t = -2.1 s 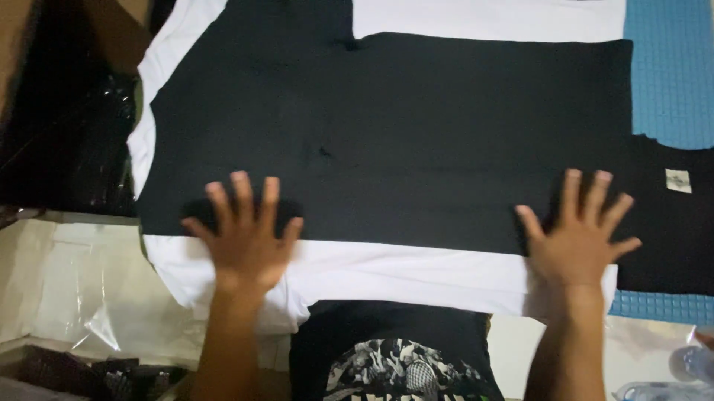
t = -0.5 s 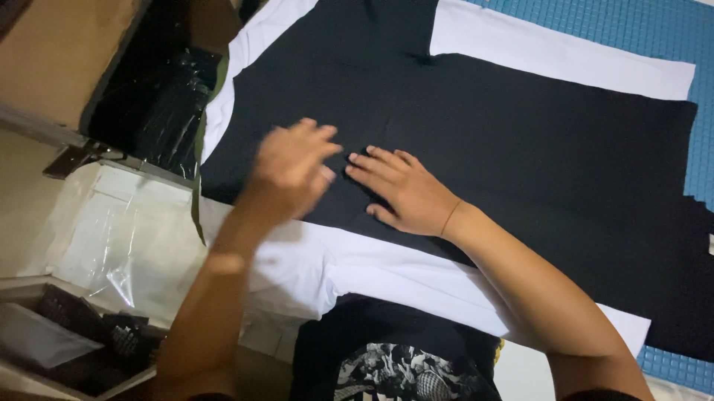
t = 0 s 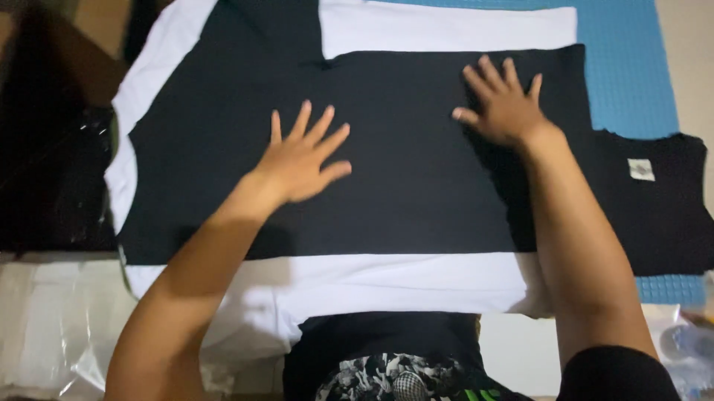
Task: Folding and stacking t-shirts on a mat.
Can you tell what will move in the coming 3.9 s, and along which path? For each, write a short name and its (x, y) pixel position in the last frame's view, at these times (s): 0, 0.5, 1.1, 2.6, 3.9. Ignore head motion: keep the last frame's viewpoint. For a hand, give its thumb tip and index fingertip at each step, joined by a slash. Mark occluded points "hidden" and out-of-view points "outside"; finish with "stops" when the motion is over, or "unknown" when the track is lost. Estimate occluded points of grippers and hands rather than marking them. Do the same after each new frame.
black t-shirt: (357, 154) (376, 152) (383, 198) (378, 190) (377, 168)
left hand: (350, 164)/(347, 126) (346, 59)/(335, 50) (340, 188)/(336, 195) (126, 124)/(148, 122) (254, 101)/(228, 103)
right hand: (455, 113)/(464, 69) (552, 47)/(559, 39) (603, 193)/(604, 189) (266, 298)/(263, 286) (555, 97)/(577, 106)

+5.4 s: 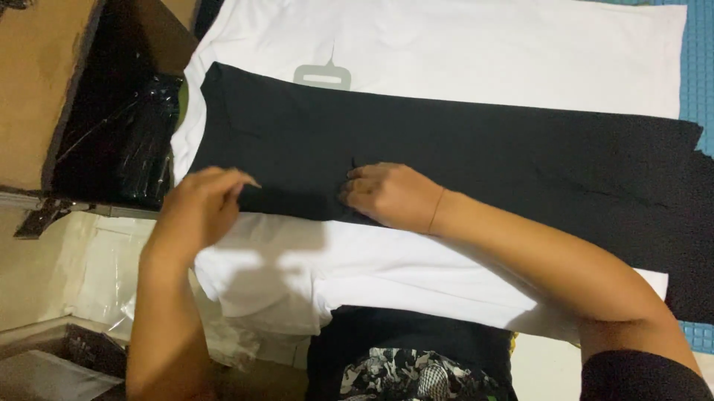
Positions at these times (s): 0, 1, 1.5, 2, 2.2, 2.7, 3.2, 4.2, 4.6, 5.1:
black t-shirt: (430, 162) (435, 165) (435, 165) (435, 165) (440, 166) (435, 169) (415, 161) stops
left hand: (235, 192)/(253, 186) (332, 151)/(332, 112) (376, 180)/(394, 150) (656, 129)/(651, 115) (677, 137)/(664, 124) (700, 129)/(707, 117) (549, 222)/(565, 177) (295, 137)/(280, 98) (265, 108)/(243, 64) (352, 182)/(359, 133)
right hand: (348, 201)/(346, 202) (362, 132)/(361, 100) (534, 163)/(566, 123) (684, 169)/(684, 179) (690, 165)/(680, 175) (696, 173)/(694, 183) (690, 168)/outside (427, 212)/(406, 149) (342, 210)/(325, 158) (492, 215)/(501, 158)

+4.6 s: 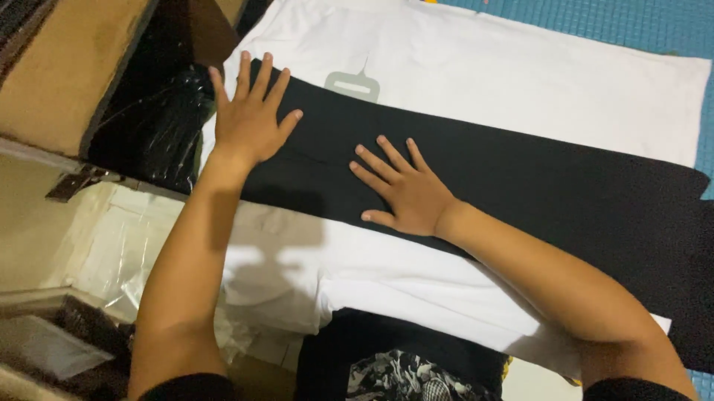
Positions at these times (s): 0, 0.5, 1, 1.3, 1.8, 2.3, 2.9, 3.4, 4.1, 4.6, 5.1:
black t-shirt: (435, 180) (435, 180) (435, 180) (441, 182) (446, 183) (431, 177) (381, 171) (385, 171) (385, 171) (389, 174) (392, 176)
left hand: (302, 114)/(288, 71) (374, 193)/(387, 148) (633, 197)/(643, 161) (707, 192)/(705, 180) (681, 187)/(713, 146) (488, 192)/(489, 166) (485, 200)/(498, 161) (482, 209)/(491, 165) (489, 188)/(476, 137) (483, 227)/(491, 174) (452, 132)/(465, 144)
right hand: (362, 219)/(352, 167) (506, 242)/(521, 188) (710, 247)/(704, 247) outside (712, 222)/(703, 208) (637, 198)/(641, 150) (508, 205)/(522, 162) (653, 317)/(693, 300) (507, 186)/(557, 159) (529, 203)/(554, 207) (518, 175)/(536, 159)

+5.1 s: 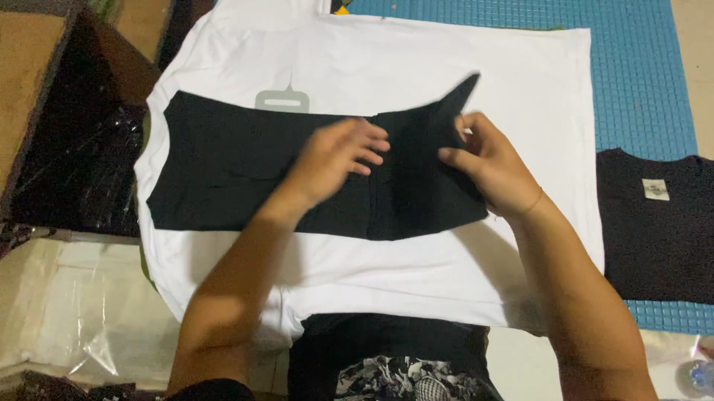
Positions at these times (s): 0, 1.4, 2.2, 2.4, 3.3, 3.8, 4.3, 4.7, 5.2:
black t-shirt: (324, 178) (285, 144) (439, 147) (440, 146) (447, 151) (527, 164) outside outside outside
left hand: (365, 127)/(384, 136) (310, 168)/(285, 130) (389, 151)/(372, 128) (382, 149)/(374, 142) (394, 115)/(369, 110) (470, 168)/(460, 148) (669, 235)/(648, 214) (658, 227)/(621, 188) (391, 302)/(411, 243)
right hand: (438, 156)/(450, 138) (328, 126)/(326, 123) (432, 228)/(438, 207) (486, 173)/(501, 159) (486, 128)/(507, 136) (543, 169)/(552, 154) outside (621, 202)/(672, 170) (610, 155)/(660, 126)

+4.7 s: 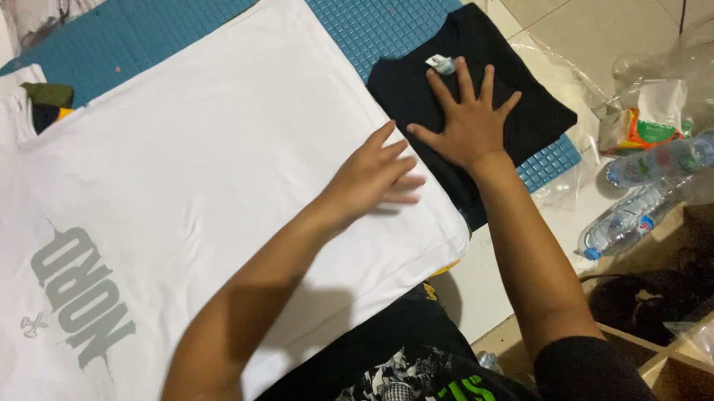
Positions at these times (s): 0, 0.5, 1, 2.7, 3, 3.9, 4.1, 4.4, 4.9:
white t-shirt with gray NORD print: (201, 217) (201, 217) (193, 237) (179, 247) (195, 182) (172, 201) (155, 209) (169, 220) (186, 237)
left hand: (412, 158)/(387, 125) (286, 360)/(257, 303) (218, 374)/(212, 372) outside outside outside outside outside outside
right hand: (411, 126)/(431, 68) (377, 89)/(398, 33) (367, 86)/(389, 35) unknown

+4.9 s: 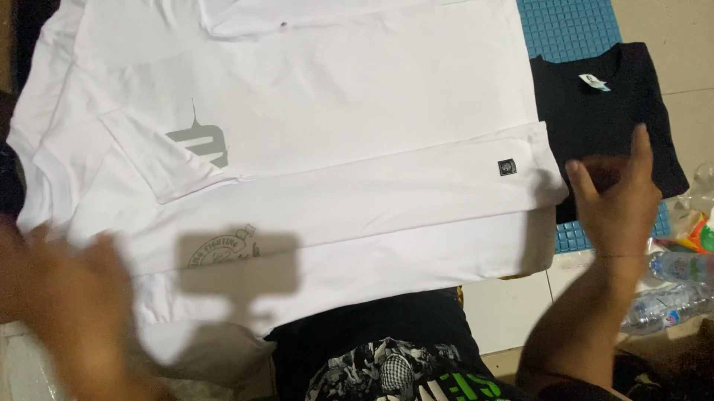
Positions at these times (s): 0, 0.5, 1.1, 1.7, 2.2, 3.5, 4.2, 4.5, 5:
left hand: (117, 236)/(80, 240) (266, 246)/(255, 201) (154, 254)/(93, 231) (141, 240)/(117, 228) (132, 113)/(118, 110) (222, 189)/(213, 147) (281, 6)/(286, 12) (314, 12)/(303, 19) (345, 0)/(364, 10)
right hand: (564, 168)/(627, 125) (443, 183)/(484, 135) (205, 210)/(152, 174) (210, 103)/(222, 106) (193, 115)/(209, 125) (295, 124)/(281, 72) (397, 30)/outside (392, 33)/(394, 1) (378, 30)/(371, 6)

